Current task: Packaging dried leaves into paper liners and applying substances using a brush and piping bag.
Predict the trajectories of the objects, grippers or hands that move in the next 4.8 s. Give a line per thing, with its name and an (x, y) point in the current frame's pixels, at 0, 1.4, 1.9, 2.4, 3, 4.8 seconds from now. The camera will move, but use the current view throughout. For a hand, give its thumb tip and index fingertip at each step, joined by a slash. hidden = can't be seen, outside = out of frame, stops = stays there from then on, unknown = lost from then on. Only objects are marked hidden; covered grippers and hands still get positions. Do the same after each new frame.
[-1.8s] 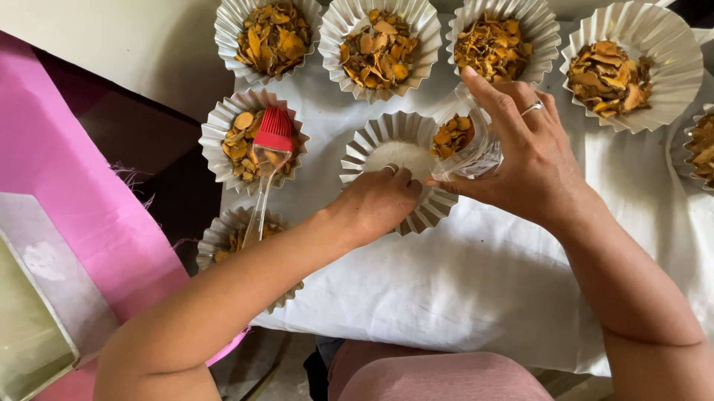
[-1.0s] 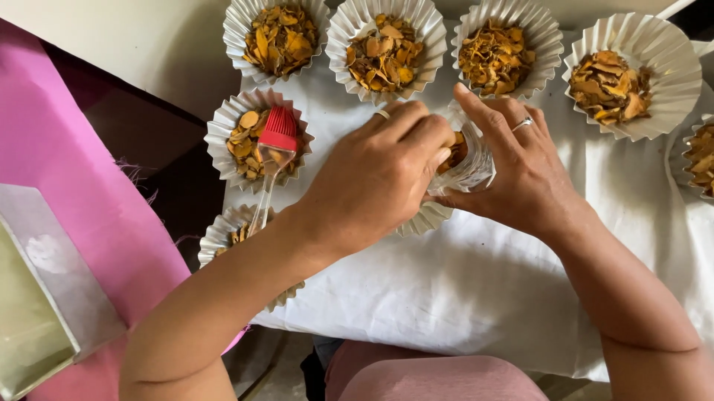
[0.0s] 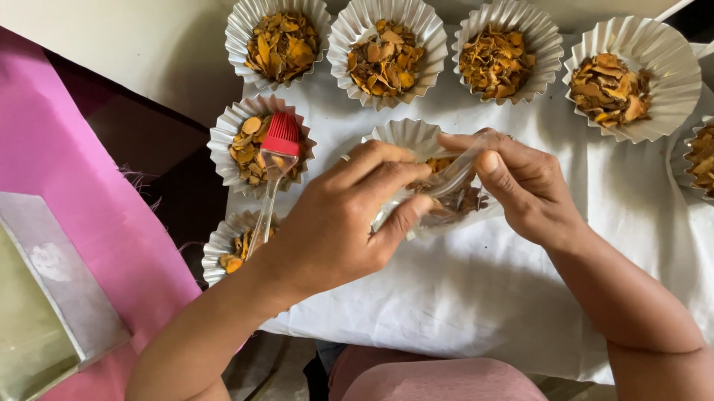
clear plastic bag of dried slices: (452, 192) (450, 204) (445, 216) (433, 219) (439, 227) hidden
left hand: (425, 206)/(426, 165) (426, 207)/(420, 199) (428, 206)/(418, 205) (427, 197)/(395, 199) (405, 190)/(369, 191) (369, 211)/(361, 184)
right hand: (482, 162)/(442, 142) (476, 185)/(448, 157) (450, 203)/(455, 198) (457, 197)/(436, 181) (470, 189)/(461, 175) (707, 300)/outside

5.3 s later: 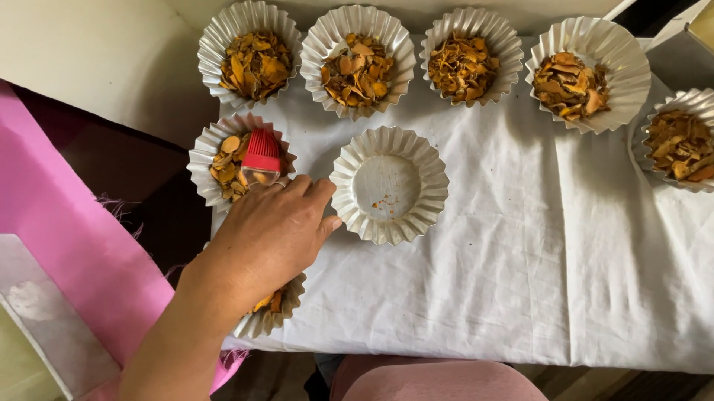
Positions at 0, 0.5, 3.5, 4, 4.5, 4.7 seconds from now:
fluted metal tin, mostly empty: (389, 185) (389, 185) hidden hidden (679, 264) (674, 262)
fluted metal tin of dried slices: (257, 290) (257, 290) (242, 283) (277, 283) (375, 188) (372, 181)
left hand: (336, 225)/(319, 208) (331, 229)/(321, 223) (297, 310)/(300, 322) (324, 296)/(323, 297) (389, 232)/(384, 246) (384, 225)/(381, 238)

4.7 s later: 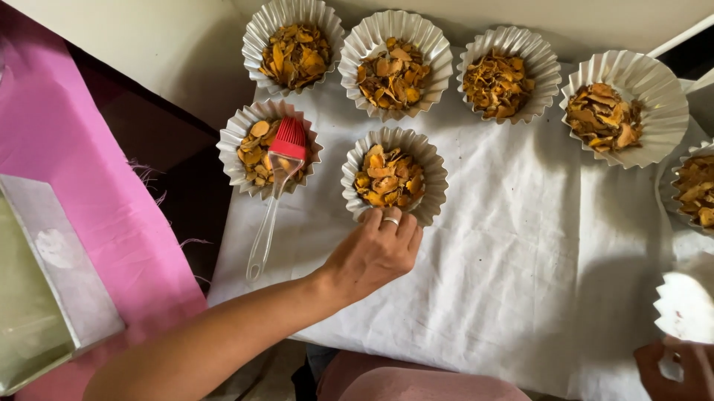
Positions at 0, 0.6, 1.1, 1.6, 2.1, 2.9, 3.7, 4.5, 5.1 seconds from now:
red silicone brush with clear handle: (277, 192) (277, 192) (277, 192) (277, 192) (277, 189) (287, 189) (274, 149) (322, 183) (317, 183)
fluted metal tin, mostly empty: (687, 309) (517, 191) (521, 197) stops
fluted metal tin of dried slices: (394, 179) (408, 173) stops
dried orange slice: hidden hidden hidden hidden hidden (417, 158) (441, 149) hidden hidden
left hand: (398, 225)/(393, 238) (407, 226)/(407, 231) (400, 230)/(402, 231) (383, 213)/(385, 211) (252, 186)/(276, 171) (280, 189)/(300, 185) (281, 131)/(286, 118) (400, 168)/(403, 136) (381, 145)/(394, 126)
right hand: (665, 341)/(662, 342) (512, 238)/(508, 236) (486, 230)/(496, 206) (519, 203)/(525, 179) (391, 158)/(399, 148) (433, 158)/(429, 147) (460, 140)/(460, 145) (454, 139)/(455, 146) (477, 174)/(480, 170)

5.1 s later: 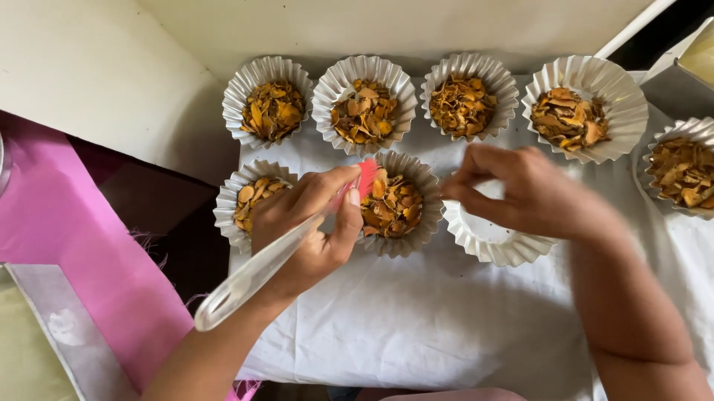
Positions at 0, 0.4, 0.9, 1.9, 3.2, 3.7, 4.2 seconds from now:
red silicone brush with clear handle: (299, 234) (289, 227) (300, 228) (336, 252) (313, 235) (354, 234) (337, 226)
left hand: (352, 190)/(361, 172) (345, 187)/(349, 168) (346, 191)/(353, 174) (379, 215)/(386, 202) (369, 208)/(375, 187) (381, 210)/(387, 201) (358, 202)/(368, 192)
right hand: (452, 198)/(455, 193) (439, 185)/(442, 164) (388, 214)/(392, 213) (407, 196)/(396, 183) (412, 195)/(406, 186) (417, 187)/(411, 181) (453, 196)/(454, 180)

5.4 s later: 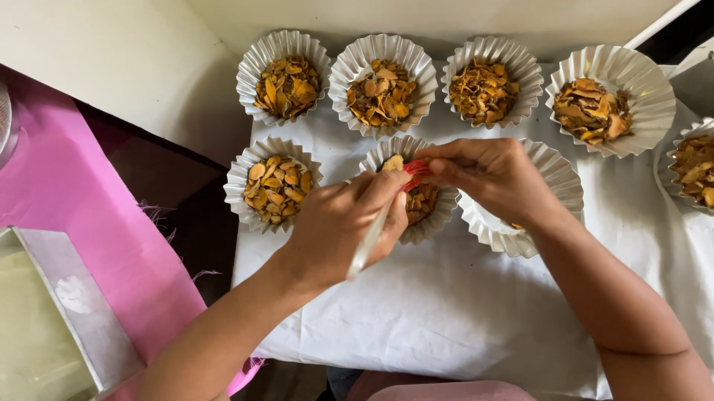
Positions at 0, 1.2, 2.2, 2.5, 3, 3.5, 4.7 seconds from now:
red silicone brush with clear handle: (379, 221) (371, 214) (370, 219) (362, 210) (359, 212) (339, 233) (365, 209)
left hand: (399, 194)/(404, 184) (381, 187)/(393, 173) (405, 190)/(411, 180) (387, 177)/(396, 171) (381, 175)/(390, 168) (402, 190)/(403, 172) (396, 188)/(398, 181)
right hand: (428, 169)/(416, 156) (399, 207)/(422, 206) (463, 188)/(457, 185) (515, 199)/(528, 191) (417, 182)/(410, 177) (427, 175)/(424, 170) (425, 171)/(401, 167)

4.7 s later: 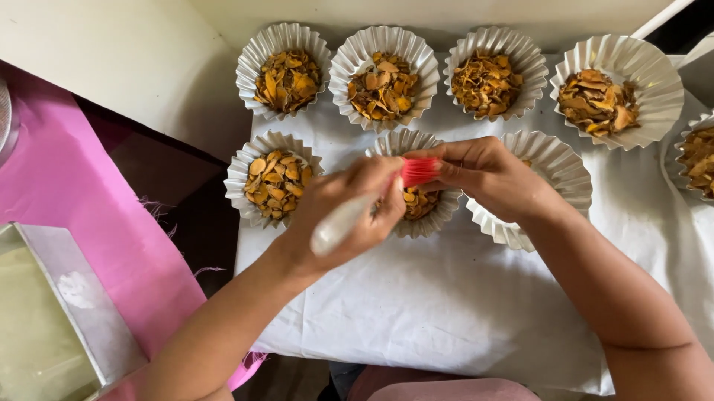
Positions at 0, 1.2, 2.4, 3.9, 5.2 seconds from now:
red silicone brush with clear handle: (366, 203) (355, 209) (350, 228) (341, 201) (340, 192)
left hand: (398, 181)/(400, 175) (383, 163)/(388, 153) (400, 176)/(405, 168) (378, 170)/(385, 159) (388, 180)/(392, 161)
right hand: (427, 164)/(403, 161) (415, 187)/(403, 172) (426, 168)/(414, 161) (414, 195)/(415, 191) (476, 182)/(473, 169)

